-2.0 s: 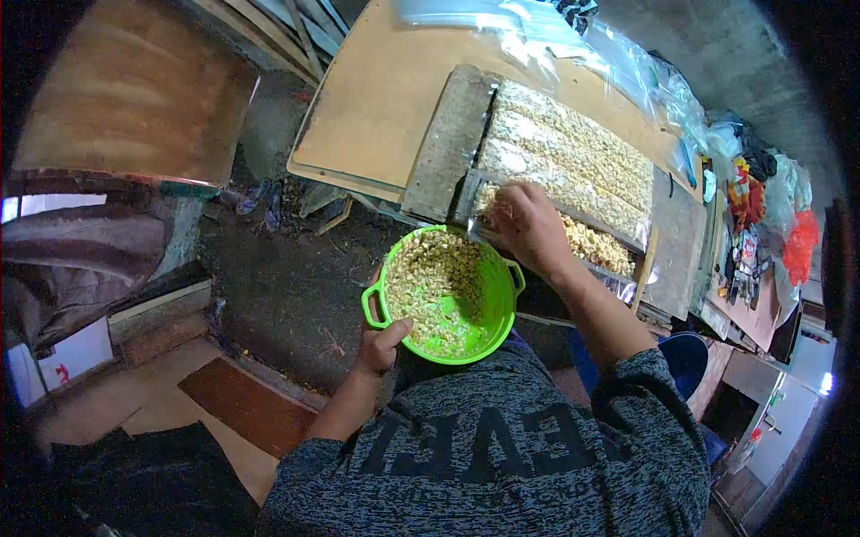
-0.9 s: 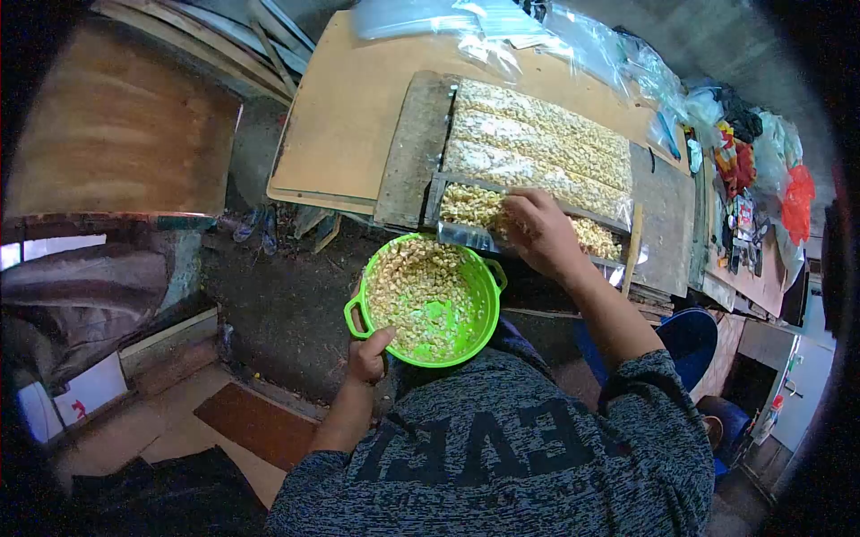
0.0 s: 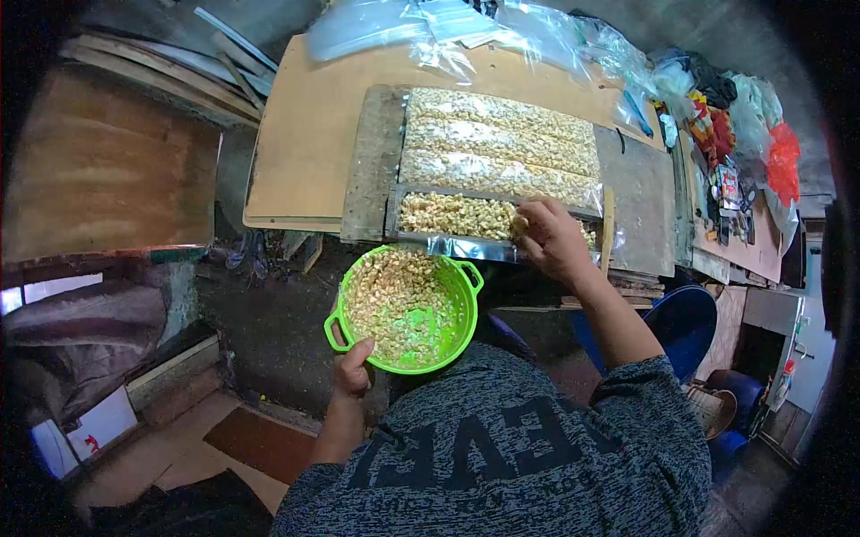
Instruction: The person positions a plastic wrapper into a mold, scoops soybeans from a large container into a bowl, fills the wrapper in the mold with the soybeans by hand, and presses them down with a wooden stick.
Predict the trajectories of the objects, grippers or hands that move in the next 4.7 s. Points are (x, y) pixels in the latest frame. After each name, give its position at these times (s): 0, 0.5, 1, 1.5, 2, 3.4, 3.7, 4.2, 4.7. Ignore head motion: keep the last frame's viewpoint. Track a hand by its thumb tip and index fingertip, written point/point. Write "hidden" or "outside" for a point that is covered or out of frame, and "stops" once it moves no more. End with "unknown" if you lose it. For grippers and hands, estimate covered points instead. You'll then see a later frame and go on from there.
green plastic colander bowl: (406, 309) (412, 308) (417, 307) (416, 308) (407, 310) (389, 310) (410, 315) (456, 319) (463, 317)
left hand: (365, 341)/(354, 303) (371, 340)/(357, 301) (375, 339)/(363, 301) (370, 342)/(360, 303) (367, 346)/(355, 305) (355, 344)/(337, 301) (377, 350)/(358, 302) (416, 350)/(405, 302) (417, 342)/(413, 301)
right hand: (522, 230)/(524, 215) (539, 233)/(543, 218) (563, 239)/(568, 225) (536, 249)/(528, 227) (489, 243)/(476, 226) (433, 254)/(415, 241) (417, 314)/(405, 297) (431, 368)/(431, 366) (520, 253)/(513, 264)

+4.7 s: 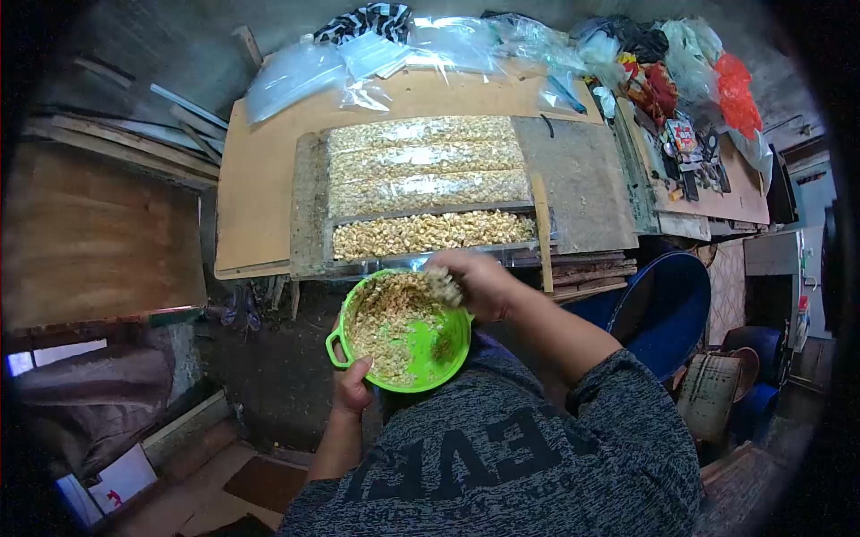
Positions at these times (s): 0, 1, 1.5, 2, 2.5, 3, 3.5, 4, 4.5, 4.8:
green plastic colander bowl: (404, 330) (378, 339) (384, 337) (394, 335) (393, 335) (387, 336) (380, 337) stops
left hand: (362, 359)/(356, 323) (341, 388)/(329, 348) (343, 386)/(327, 343) (379, 383)/(338, 337) (363, 376)/(354, 348) (348, 376)/(339, 341) (343, 378)/(331, 344) stops
right hand: (435, 259)/(430, 271) (537, 211)/(532, 195) (510, 227)/(508, 215) (409, 287)/(401, 286) (370, 312)/(354, 327) (482, 204)/(465, 209) (502, 218)/(499, 209) (506, 233)/(501, 218) (518, 233)/(519, 222) (540, 225)/(536, 215)

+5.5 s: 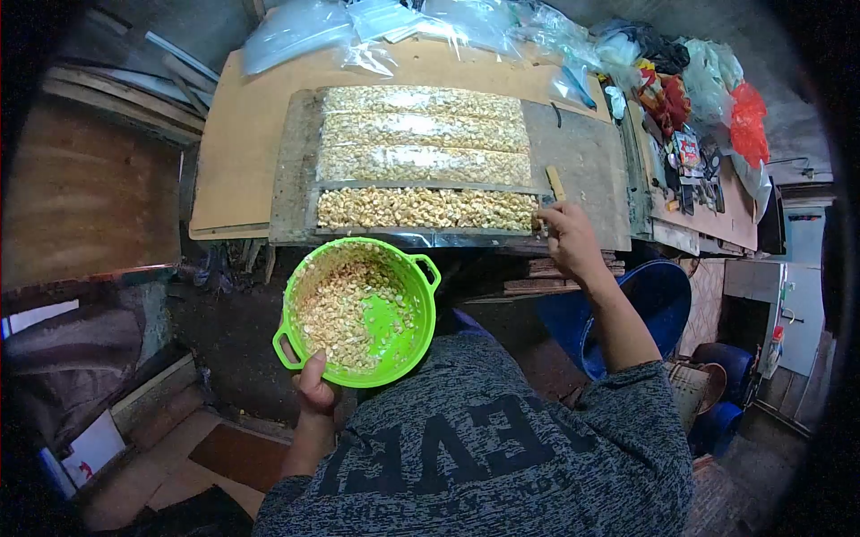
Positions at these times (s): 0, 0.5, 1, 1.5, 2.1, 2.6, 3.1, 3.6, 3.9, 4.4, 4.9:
green plastic colander bowl: (359, 311) (360, 313) (361, 315) (362, 315) (381, 314) (366, 312) (360, 312) stops
left hand: (315, 354)/(299, 315) (316, 355)/(302, 316) (317, 358)/(303, 318) (317, 359)/(302, 317) (339, 358)/(315, 310) (323, 356)/(305, 314) (317, 355)/(300, 314) stops
right hand: (556, 232)/(543, 219) (558, 222)/(548, 205) (565, 229)/(559, 218) (560, 229)/(550, 209) (358, 337)/(339, 312) (487, 232)/(488, 218) (531, 199)/(528, 183) (514, 214)/(512, 203) (521, 215)/(521, 207) (548, 209)/(539, 198) (565, 213)/(556, 198)

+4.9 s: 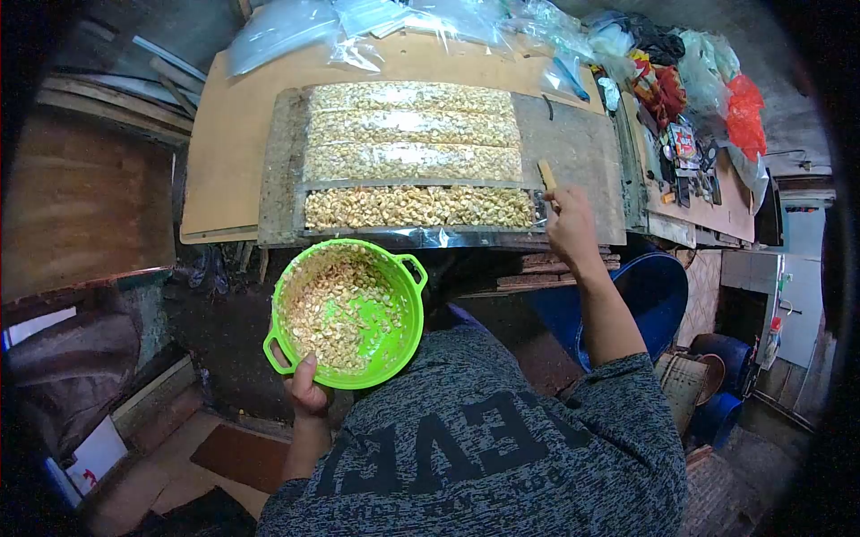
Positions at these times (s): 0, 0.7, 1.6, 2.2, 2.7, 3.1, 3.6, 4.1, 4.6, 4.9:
green plastic colander bowl: (347, 313) (347, 312) (346, 315) (355, 319) (355, 317) (342, 317) (339, 318) (334, 320) (316, 328) (296, 325)
left hand: (306, 358)/(289, 319) (305, 357)/(289, 318) (306, 360)/(287, 319) (317, 367)/(294, 319) (313, 365)/(291, 316) (302, 362)/(283, 319) (299, 364)/(278, 323) (296, 369)/(277, 326) (282, 379)/(258, 334) (264, 375)/(242, 325)
right hand: (558, 209)/(549, 193) (549, 215)/(536, 198) (540, 233)/(527, 212) (372, 333)/(362, 317) (384, 337)/(384, 328) (495, 212)/(494, 196) (531, 201)/(529, 189) (442, 252)/(431, 231) (350, 346)/(346, 338) (335, 343)/(332, 339)

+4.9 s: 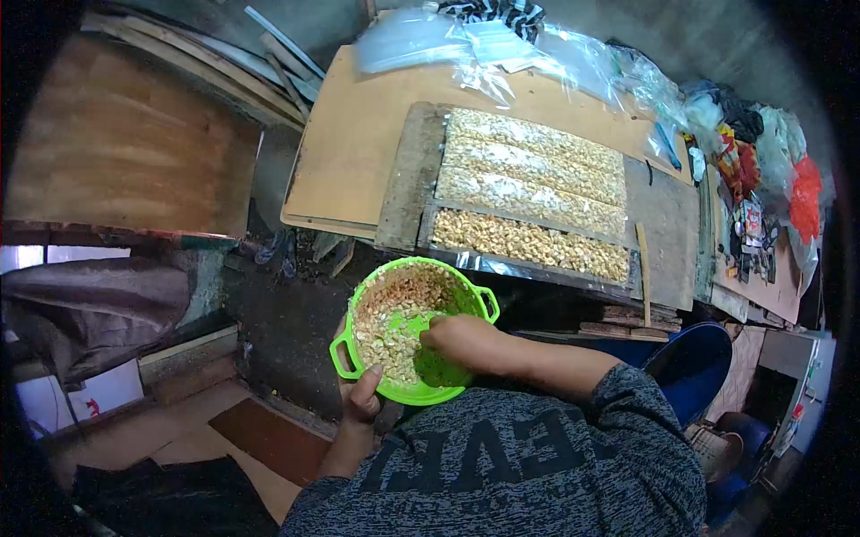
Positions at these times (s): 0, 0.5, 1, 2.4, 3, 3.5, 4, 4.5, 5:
green plastic colander bowl: (417, 330) (377, 320) (365, 314) (443, 331) (426, 328) (376, 315) (338, 224) (350, 186) (346, 177)
left hand: (375, 372)/(355, 319) (342, 360)/(328, 315) (332, 354)/(321, 310) (387, 367)/(374, 317) (374, 367)/(359, 319) (323, 353)/(310, 320) (300, 260)/(292, 237) (310, 214)/(317, 202) (305, 208)/(315, 197)
right hand: (438, 354)/(433, 349) (460, 215)/(454, 204) (468, 216)/(458, 201) (446, 348)/(438, 333) (583, 239)/(582, 229) (573, 253)/(573, 243) (588, 258)/(585, 249) (655, 285)/(665, 275) (638, 294)/(647, 283)

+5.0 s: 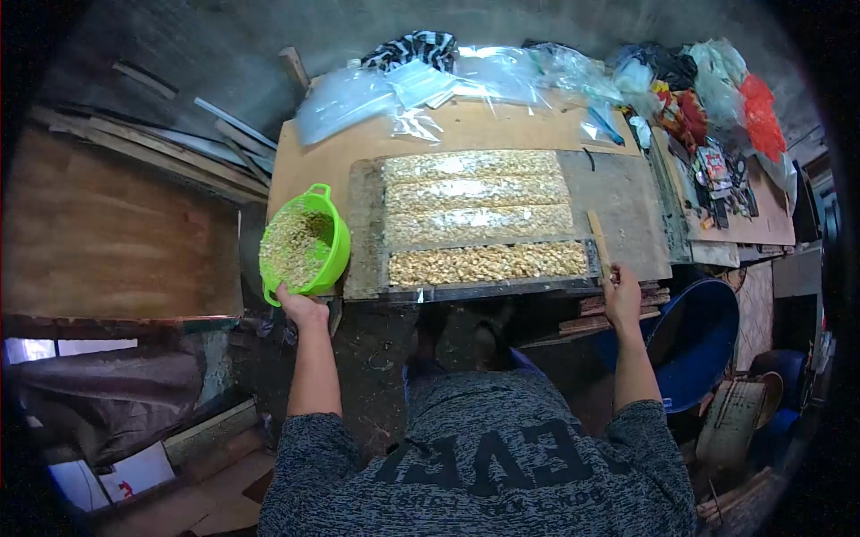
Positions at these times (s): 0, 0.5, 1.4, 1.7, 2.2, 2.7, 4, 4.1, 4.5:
flat wooden stick: (603, 258) (612, 260) (424, 299) (422, 301) (426, 305) (440, 308) (533, 297) (526, 299) (554, 294)
left hand: (277, 279)/(285, 268) (275, 271)/(284, 258) (342, 329)/(321, 312) (383, 334)/(365, 304) (397, 325)/(382, 288) (399, 336)/(381, 298) (393, 385)/(371, 367) stops
right hand: (607, 280)/(613, 266) (612, 283)/(616, 276) (427, 312)/(426, 312) (424, 316)/(424, 313) (427, 321)/(429, 317) (440, 326)/(444, 320) (530, 315)/(529, 311) (525, 318)/(524, 315) (553, 310)/(553, 307)

